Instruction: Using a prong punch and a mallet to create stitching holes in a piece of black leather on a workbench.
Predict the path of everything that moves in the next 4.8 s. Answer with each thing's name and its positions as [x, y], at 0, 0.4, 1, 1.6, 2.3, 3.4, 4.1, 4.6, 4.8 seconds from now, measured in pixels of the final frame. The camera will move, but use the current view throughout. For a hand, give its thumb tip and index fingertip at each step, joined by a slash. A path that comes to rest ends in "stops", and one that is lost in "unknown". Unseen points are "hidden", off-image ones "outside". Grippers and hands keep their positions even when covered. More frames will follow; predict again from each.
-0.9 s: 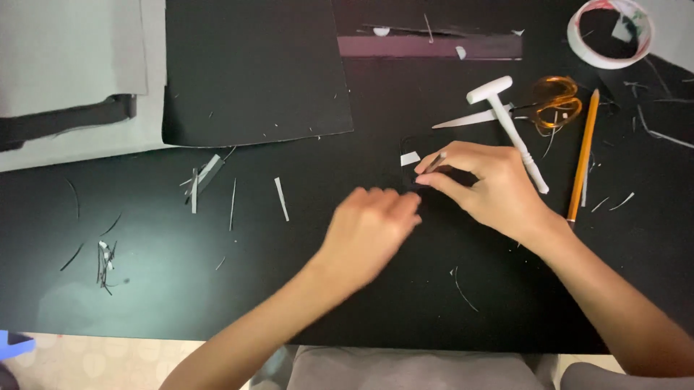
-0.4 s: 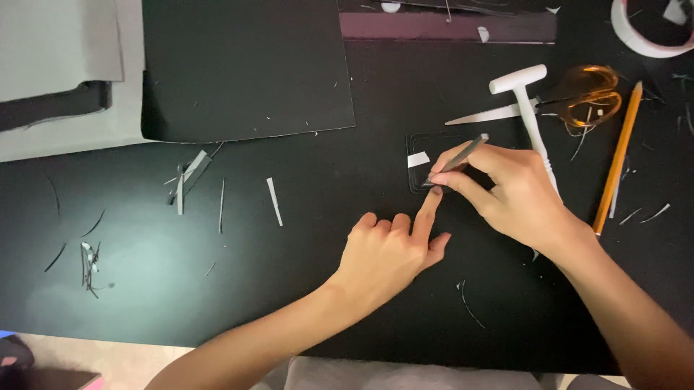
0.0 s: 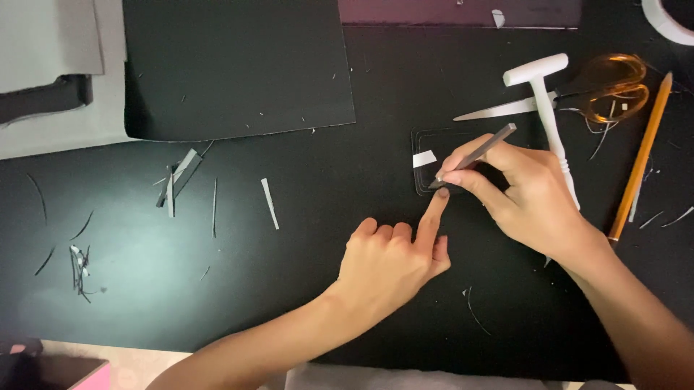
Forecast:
metal prong punch: [473, 156] [475, 153] [474, 152] [466, 157] [463, 159] [454, 168] [454, 165] [461, 158] [460, 158]
left hand: [436, 233]/[439, 192] [437, 234]/[439, 192] [428, 230]/[417, 191] [424, 230]/[419, 197] [422, 227]/[418, 195] [418, 227]/[419, 196] stops
right hand: [450, 173]/[446, 171] [453, 169]/[452, 168] [446, 172]/[446, 169] [442, 173]/[441, 173] [439, 174]/[438, 174] [434, 179]/[434, 179] [437, 177]/[436, 178] stops

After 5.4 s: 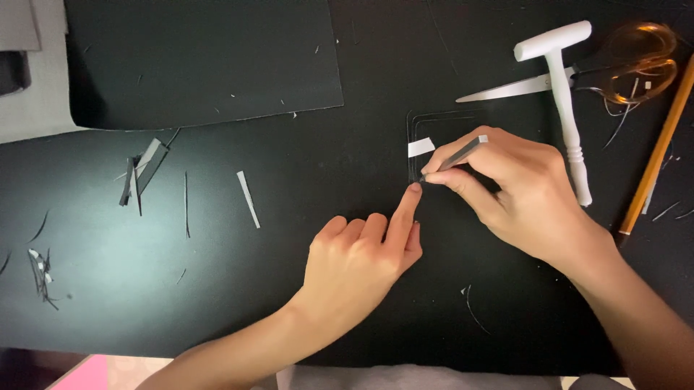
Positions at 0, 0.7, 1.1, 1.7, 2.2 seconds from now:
metal prong punch: [454, 158] [448, 166] [435, 177] [451, 177] [456, 176]
white mallet: [564, 103] [564, 103] [564, 103] [564, 103] [597, 143]
left hand: [410, 218]/[414, 188] [409, 218]/[412, 188] [400, 193]/[406, 171] [453, 184]/[453, 180] [456, 187]/[454, 178]
right hand: [433, 173]/[433, 172] [429, 176]/[440, 181] [425, 180]/[438, 187] [541, 149]/[585, 113] [626, 201]/[664, 162]

